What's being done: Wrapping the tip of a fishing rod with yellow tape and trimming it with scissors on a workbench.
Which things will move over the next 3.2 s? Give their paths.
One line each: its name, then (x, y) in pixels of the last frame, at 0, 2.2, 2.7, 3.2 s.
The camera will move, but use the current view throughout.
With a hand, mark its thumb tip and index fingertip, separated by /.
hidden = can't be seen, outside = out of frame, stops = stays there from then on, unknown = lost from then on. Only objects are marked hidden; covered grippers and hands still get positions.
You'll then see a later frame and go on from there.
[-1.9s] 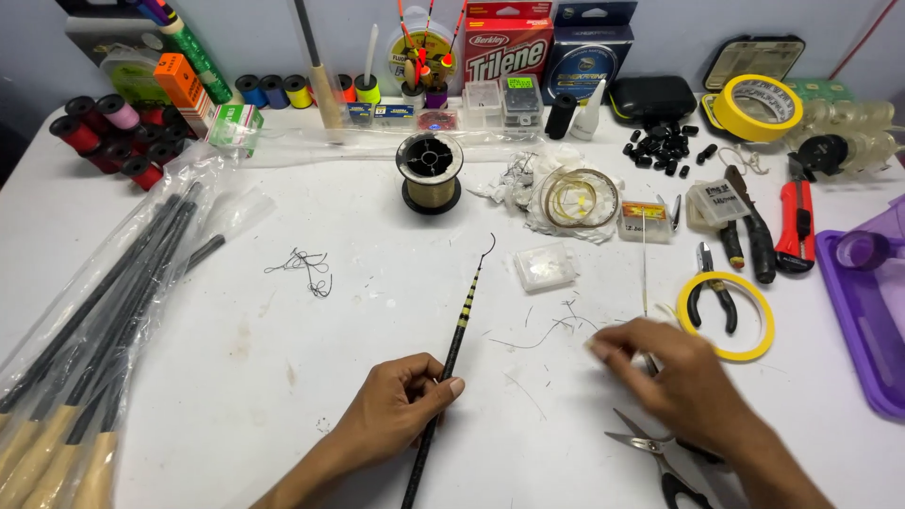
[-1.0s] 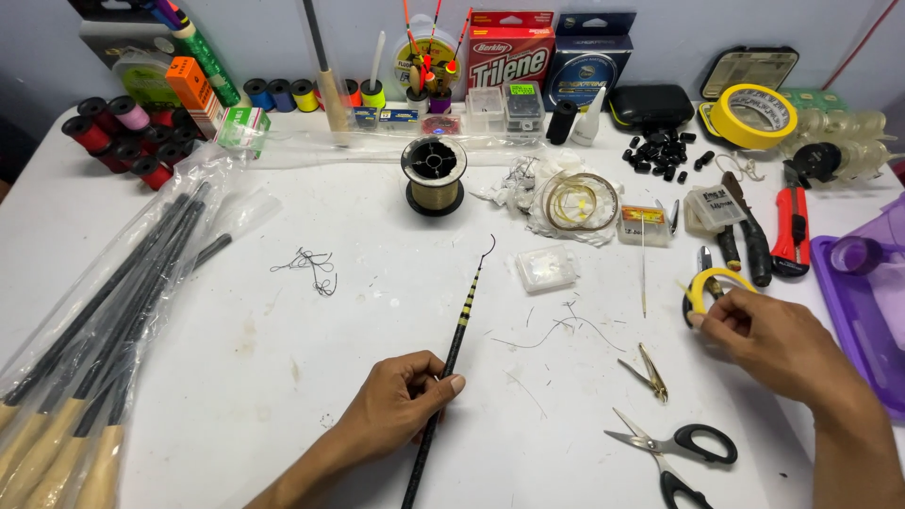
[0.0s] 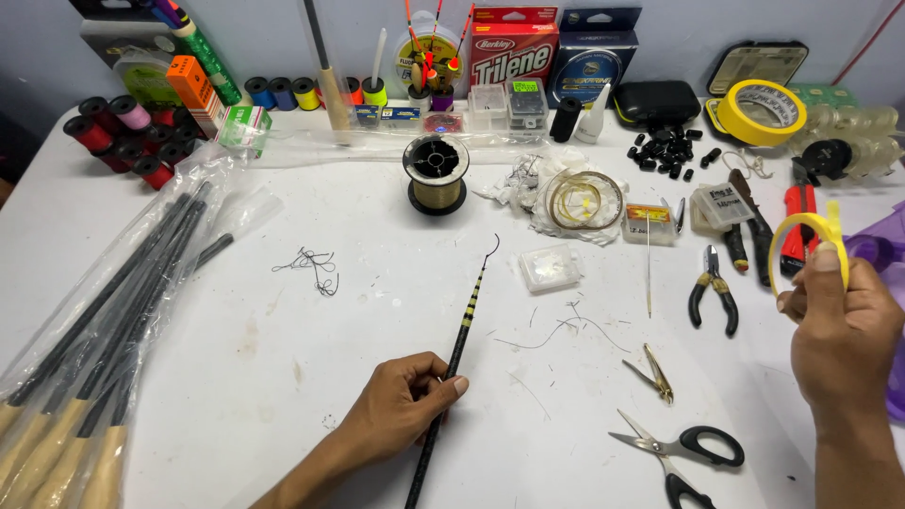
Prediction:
thin yellow tape roll: (809, 257) (776, 259) (766, 255) (763, 265)
left hand: (464, 378)/(440, 397) (453, 357)/(450, 363) unknown
right hand: (826, 247)/(805, 280) (684, 274)/(719, 278) (677, 274)/(700, 281) (675, 289)/(693, 289)

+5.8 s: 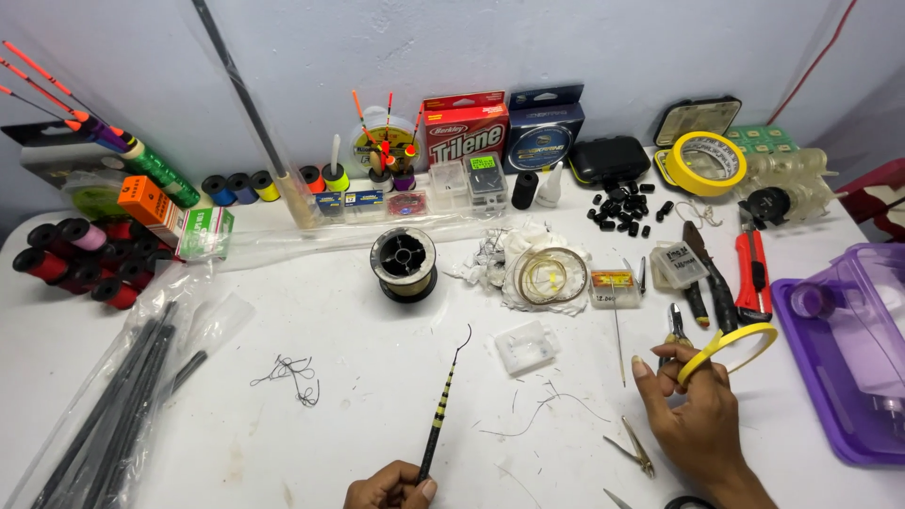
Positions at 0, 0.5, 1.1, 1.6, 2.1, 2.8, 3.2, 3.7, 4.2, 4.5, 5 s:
thin yellow tape roll: (727, 353) (718, 354) (715, 355) (713, 359) (711, 364) (708, 363) (697, 357) (673, 353) (672, 353) (679, 360) (684, 365)
right hand: (640, 373)/(659, 364) (631, 376)/(654, 386) (630, 379)/(653, 383) (628, 382)/(650, 384) (629, 385)/(649, 384) (624, 387)/(644, 382) (663, 381)/(648, 408) (640, 390)/(640, 412) (639, 390)/(637, 406) (630, 397)/(629, 391) (633, 403)/(627, 386)

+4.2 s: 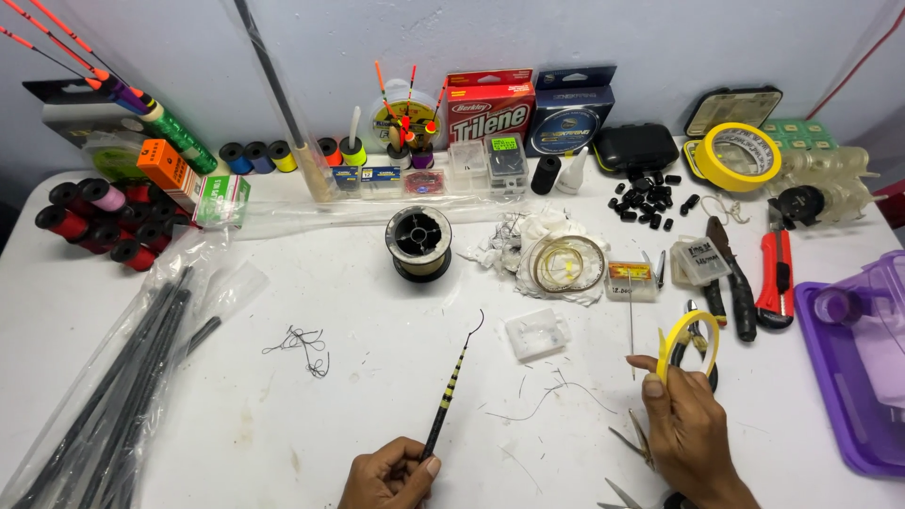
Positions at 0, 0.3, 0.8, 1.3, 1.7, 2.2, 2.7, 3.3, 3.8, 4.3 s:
black fishing rod with yellow-striped tip: (434, 431) (434, 432) (436, 430) (450, 441) (467, 475) (512, 481) (511, 491) (511, 490) (515, 494) (504, 508)
thin yellow tape roll: (687, 349) (694, 356) (699, 361) (692, 376) (693, 383) (644, 414) (591, 411) (589, 416) (588, 418) (576, 422)
left hand: (437, 463)/(435, 475) (437, 461)/(434, 476) (440, 457)/(434, 473) (450, 470)/(440, 488) (472, 501)/outside (500, 499)/(521, 484) (512, 508)/outside (526, 494)/(523, 479) (521, 469)/(538, 494) (512, 496)/outside
right hand: (650, 384)/(647, 399) (640, 390)/(639, 383) (643, 396)/(638, 379) (635, 412)/(627, 380) (634, 412)/(626, 390) (573, 430)/(607, 440) (535, 443)/(565, 442) (541, 449)/(573, 448) (546, 454)/(583, 452) (543, 455)/(565, 463)

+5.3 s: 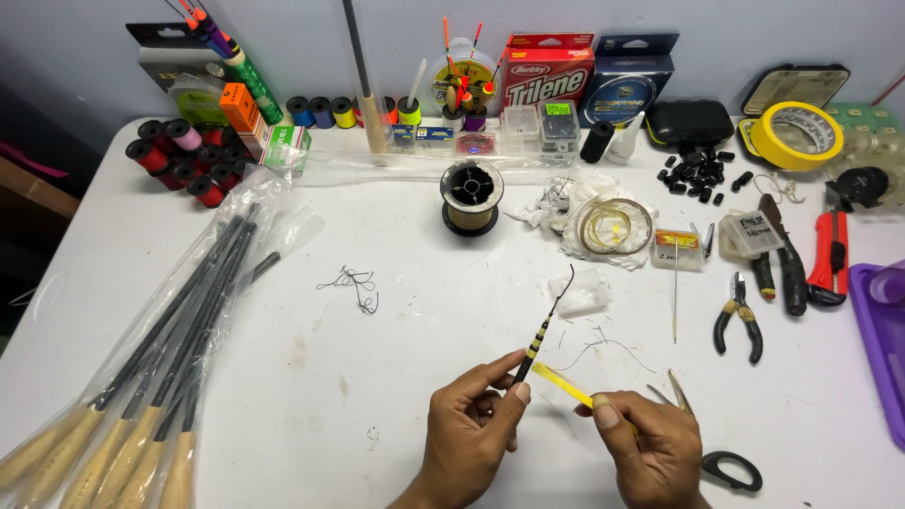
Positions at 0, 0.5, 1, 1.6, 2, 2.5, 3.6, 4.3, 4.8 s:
black fishing rod with yellow-striped tip: (520, 376) (520, 383) (520, 386) (521, 385) (521, 385) (522, 385) (522, 385) (526, 395) (539, 404)
left hand: (525, 390)/(526, 356) (526, 396)/(518, 361) (526, 396)/(526, 366) (523, 395)/(525, 362) (524, 396)/(527, 364) (525, 396)/(527, 365) (526, 395)/(529, 365) (534, 404)/(533, 372) (544, 417)/(548, 388)
right hand: (605, 406)/(584, 410) (601, 408)/(578, 410) (600, 409)/(578, 409) (601, 408)/(578, 410) (602, 409)/(578, 408) (599, 407)/(578, 409) (599, 406)/(578, 409) (582, 402)/(582, 415) (571, 396)/(605, 436)

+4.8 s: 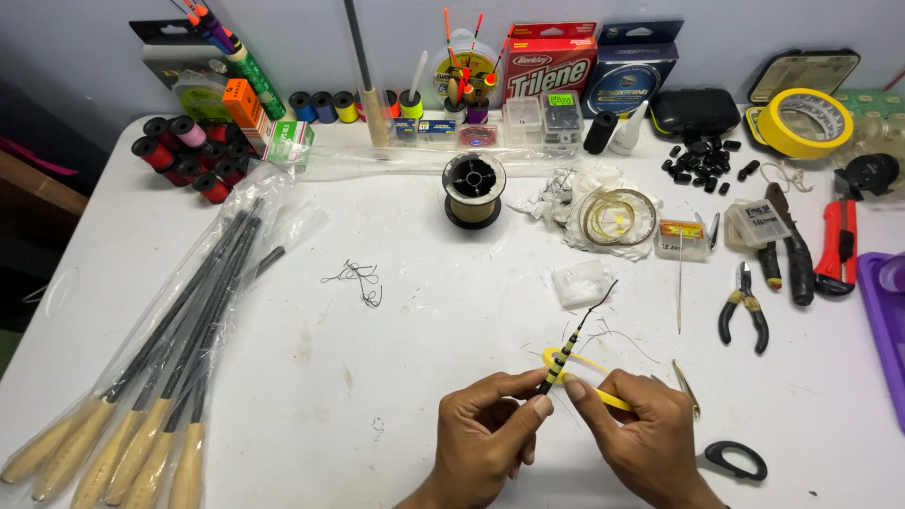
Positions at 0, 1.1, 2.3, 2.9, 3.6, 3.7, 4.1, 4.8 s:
black fishing rod with yellow-striped tip: (542, 392) (532, 391) (537, 394) (547, 414) (533, 404) (532, 400) (523, 395) (518, 392)
thin yellow tape roll: (588, 380) (586, 379) (584, 380) (583, 380) (573, 387) (573, 385) (555, 387) (558, 384)
left hand: (546, 404)/(550, 376) (546, 396)/(531, 392) (538, 391)/(550, 402) (547, 402)/(569, 424) (547, 390)/(546, 428) (545, 386)/(546, 421) (539, 379)/(537, 385) (545, 383)/(531, 385)
right hand: (573, 383)/(608, 423) (575, 392)/(596, 426) (573, 399)/(601, 438) (573, 401)/(576, 431) (568, 412)/(583, 442) (573, 409)/(571, 431) (566, 398)/(557, 420) (562, 401)/(549, 412)

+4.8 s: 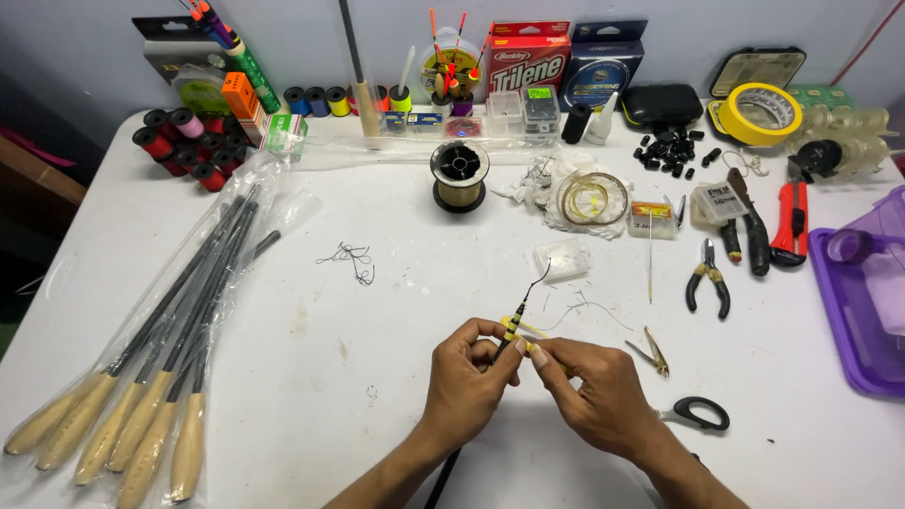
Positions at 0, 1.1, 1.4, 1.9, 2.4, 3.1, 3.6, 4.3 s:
black fishing rod with yellow-striped tip: (499, 352) (499, 355) (498, 358) (500, 357) (501, 361) (505, 367) (509, 371) (511, 371)
thin yellow tape roll: (534, 341) (542, 357) (541, 357) (540, 356) (541, 361) (541, 365) stops
black-handled scissors: (672, 417) (672, 417) (672, 417) (662, 419) (653, 416) (634, 347) (588, 346) (579, 346)
left hand: (523, 342)/(511, 346) (524, 344)/(513, 350) (523, 345)/(513, 353) (526, 351)/(512, 351) (529, 354)/(515, 352) (532, 362)/(520, 359) (535, 364)/(527, 363) (538, 364)/(527, 364)
right hand: (537, 354)/(527, 368) (598, 316)/(583, 321) (667, 288)/(653, 289) (686, 454)/(683, 401) (692, 457)/(667, 404) (681, 370)/(636, 323) (626, 364)/(606, 334) (623, 351)/(607, 342)

